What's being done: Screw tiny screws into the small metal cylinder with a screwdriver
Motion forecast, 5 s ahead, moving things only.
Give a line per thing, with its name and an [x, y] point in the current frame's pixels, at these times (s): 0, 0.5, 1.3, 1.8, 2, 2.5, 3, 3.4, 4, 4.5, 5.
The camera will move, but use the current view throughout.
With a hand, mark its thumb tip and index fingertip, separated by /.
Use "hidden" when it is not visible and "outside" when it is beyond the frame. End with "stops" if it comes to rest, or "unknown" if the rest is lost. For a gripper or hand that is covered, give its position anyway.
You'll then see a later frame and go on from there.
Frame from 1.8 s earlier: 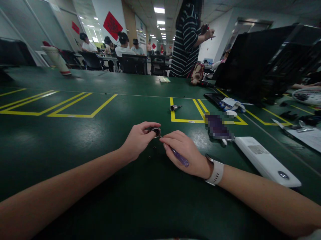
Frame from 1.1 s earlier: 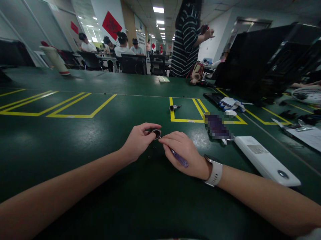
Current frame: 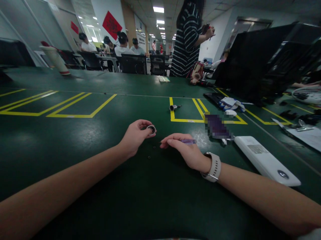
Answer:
small metal cylinder: [151, 131] [153, 128] [157, 132] [156, 135] [156, 135] [153, 129] [154, 130] [156, 130] [159, 133] stops
purple-handled screwdriver: [182, 141] [174, 145] [177, 149] [175, 153] [174, 153] [173, 149] [175, 152] [179, 151] [177, 148] stops
left hand: [155, 130]/[153, 124] [156, 130]/[152, 123] [160, 134]/[160, 126] [159, 133]/[160, 129] [159, 134]/[160, 129] [156, 133]/[155, 124] [156, 133]/[155, 125] [158, 132]/[156, 125] [161, 135]/[161, 128] [158, 133]/[161, 129] [159, 133]/[161, 130]
right hand: [167, 141]/[160, 144] [165, 145]/[158, 150] [167, 144]/[158, 142] [165, 148]/[157, 143] [165, 148]/[156, 144] [161, 150]/[156, 156] [162, 155]/[158, 164] [166, 146]/[159, 152] [166, 143]/[157, 141] stops

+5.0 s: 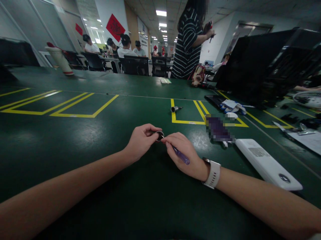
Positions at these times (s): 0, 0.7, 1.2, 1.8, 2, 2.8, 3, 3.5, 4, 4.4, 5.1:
small metal cylinder: [160, 136] [155, 132] [150, 132] [151, 136] stops
purple-handled screwdriver: [177, 152] [178, 142] [175, 142] [173, 143] [167, 139] [167, 140] [175, 141] [167, 140] stops
left hand: [160, 134]/[163, 131] [156, 137]/[160, 128] [158, 136]/[154, 132] [157, 136]/[153, 138] stops
right hand: [168, 146]/[158, 144] [167, 141]/[167, 140] [169, 142]/[161, 140] [166, 145]/[159, 143] [169, 140]/[162, 138] [170, 140]/[163, 138] [168, 143]/[162, 140] [170, 140]/[165, 140] [173, 138]/[166, 139] [174, 137]/[168, 139] [174, 138]/[169, 140]

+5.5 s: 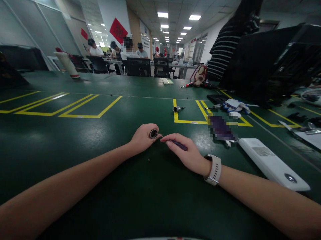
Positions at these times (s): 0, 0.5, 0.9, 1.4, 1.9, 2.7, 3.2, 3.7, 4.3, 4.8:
purple-handled screwdriver: [176, 143] [176, 141] [174, 138] [170, 138] [176, 140] [170, 139] [195, 121] [220, 123] [218, 108] [178, 139]
right hand: [168, 144]/[161, 140] [169, 143]/[163, 143] [172, 138]/[166, 137] [173, 136]/[168, 138] [170, 141]/[164, 140] [175, 136]/[170, 139] [183, 124]/[175, 122] [226, 125]/[219, 125] [218, 111]/[215, 108] [169, 141]/[167, 143]

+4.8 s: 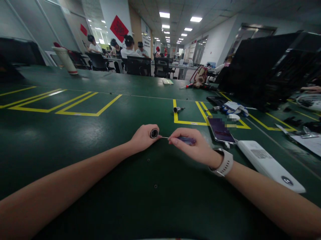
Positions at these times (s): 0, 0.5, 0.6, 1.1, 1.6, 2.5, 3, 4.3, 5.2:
small metal cylinder: [154, 133] [156, 136] [156, 136] [156, 137] [159, 142] [127, 121] [127, 126] [157, 145] [161, 152]
purple-handled screwdriver: [181, 139] [173, 148] [175, 145] [174, 138] [177, 140] [138, 192] [166, 154] [193, 155] [189, 182]
left hand: [161, 136]/[157, 136] [162, 138]/[158, 139] [162, 138]/[157, 139] [161, 137]/[158, 138] [165, 141]/[161, 144] [144, 121]/[134, 125] [145, 127]/[137, 131] [160, 147]/[162, 136] [168, 156]/[168, 144]
right hand: [172, 141]/[169, 144] [167, 149]/[161, 148] [168, 146]/[162, 147] [176, 135]/[171, 138] [179, 135]/[174, 139] [145, 207]/[141, 206] [169, 162]/[162, 161] [182, 156]/[182, 159] [178, 180]/[172, 175]

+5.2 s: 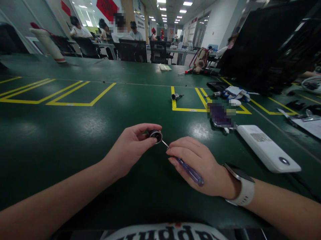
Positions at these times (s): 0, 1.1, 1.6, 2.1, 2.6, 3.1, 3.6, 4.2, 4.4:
small metal cylinder: [155, 137] [151, 130] [152, 128] [159, 135] [160, 138] [158, 142] [139, 117] [142, 120] [146, 123]
purple-handled screwdriver: [184, 164] [197, 130] [195, 136] [200, 147] [193, 155] [192, 162] [173, 147] [179, 152] [184, 153]
left hand: [163, 140]/[163, 128] [157, 132]/[155, 124] [156, 131]/[154, 122] [163, 138]/[164, 128] [166, 141]/[166, 133] [162, 140]/[166, 135] [145, 118]/[142, 110] [147, 122]/[145, 114] [150, 125]/[149, 117]
right hand: [172, 163]/[166, 158] [188, 126]/[189, 133] [183, 134]/[186, 144] [184, 147]/[179, 147] [179, 155]/[172, 152] [176, 162]/[169, 161] [165, 149]/[157, 148] [167, 152]/[165, 160] [171, 152]/[170, 163]

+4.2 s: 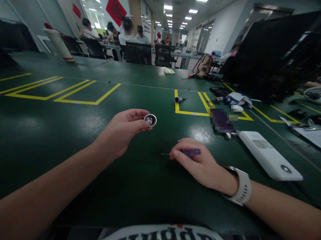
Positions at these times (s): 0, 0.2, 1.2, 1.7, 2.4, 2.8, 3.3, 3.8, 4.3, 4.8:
small metal cylinder: [150, 121] [153, 123] [165, 140] [164, 141] [164, 141] [163, 142] [151, 116] [144, 114] [143, 115] [142, 113]
purple-handled screwdriver: [185, 153] [189, 154] [195, 162] [193, 166] [187, 179] [190, 177] [190, 125] [169, 120] [166, 123] [165, 122]
left hand: [155, 122]/[152, 115] [158, 125]/[156, 118] [168, 140]/[167, 135] [165, 140]/[166, 137] [167, 141]/[167, 138] [166, 141]/[166, 137] [156, 123]/[157, 111] [154, 119]/[149, 116] [153, 117]/[146, 118] [151, 114]/[145, 116]
right hand: [173, 152]/[170, 160] [177, 152]/[176, 163] [181, 159]/[174, 153] [179, 162]/[172, 156] [176, 167]/[169, 163] [178, 168]/[170, 164] [179, 124]/[173, 124] [162, 119]/[161, 120] [158, 124]/[153, 121] [158, 123]/[153, 120]

